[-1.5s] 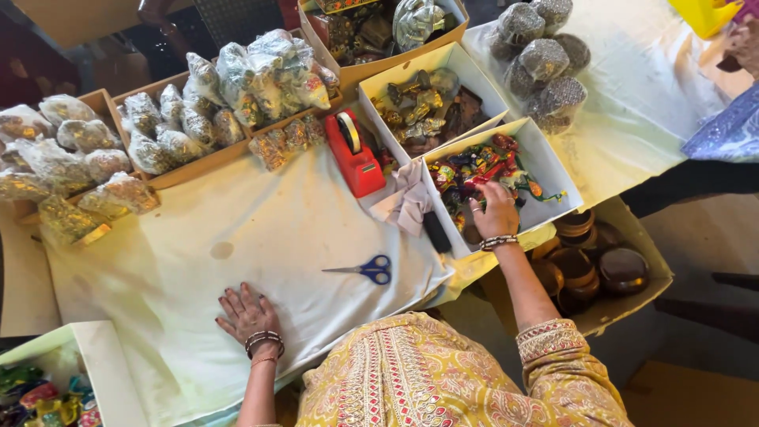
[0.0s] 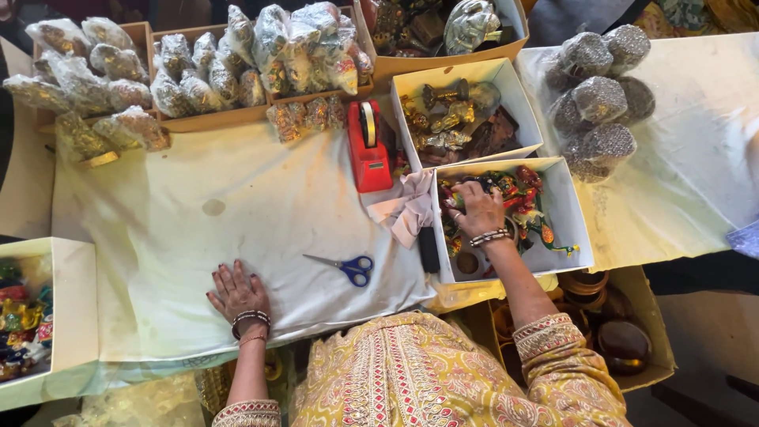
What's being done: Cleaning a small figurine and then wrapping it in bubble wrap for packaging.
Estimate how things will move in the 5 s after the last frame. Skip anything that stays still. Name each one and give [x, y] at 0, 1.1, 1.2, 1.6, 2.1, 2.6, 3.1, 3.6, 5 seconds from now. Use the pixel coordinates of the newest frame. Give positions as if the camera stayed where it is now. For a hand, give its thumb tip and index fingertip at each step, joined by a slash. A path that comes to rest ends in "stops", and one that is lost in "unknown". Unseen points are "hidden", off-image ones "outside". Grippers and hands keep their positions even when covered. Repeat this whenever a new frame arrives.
small green, red and yellow painted figurine: [455, 202] [378, 203] [364, 209] [350, 203] [357, 197] stops
dark blue and red painted animal figurine: hidden [469, 203] [469, 203] [469, 203] [469, 203] [473, 209] [477, 215] [481, 220] [489, 205]
left hand: [254, 278]/[235, 260] [270, 287]/[254, 266] [271, 287]/[254, 267] [273, 292]/[256, 271] [273, 292]/[256, 270] [272, 293]/[257, 271] [275, 290]/[259, 269] [276, 288]/[260, 268] [287, 282]/[276, 259]
right hand: [450, 213]/[455, 189] [377, 210]/[379, 190] [373, 208]/[356, 196] [367, 212]/[347, 199] [356, 205]/[363, 193] [443, 182]/[444, 184] [470, 227]/[470, 202] [484, 219]/[494, 210] [494, 202]/[513, 199]

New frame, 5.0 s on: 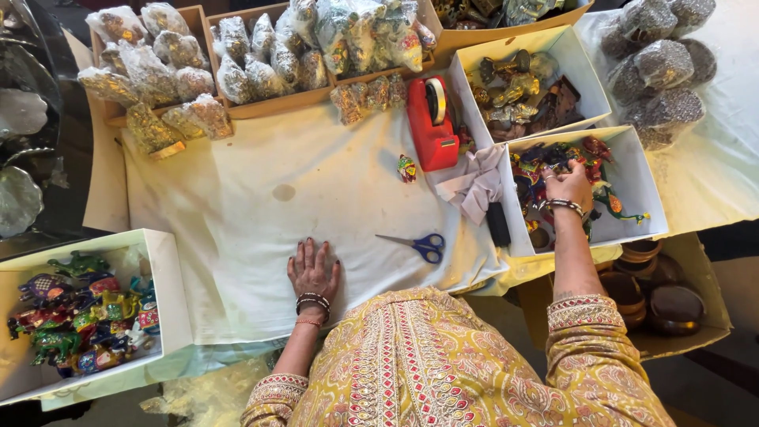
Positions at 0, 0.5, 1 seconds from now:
dark blue and red painted animal figurine: [540, 176] [535, 172] [425, 134]
right hand: [546, 171]/[566, 167] [546, 162]/[562, 165] [444, 132]/[446, 128]

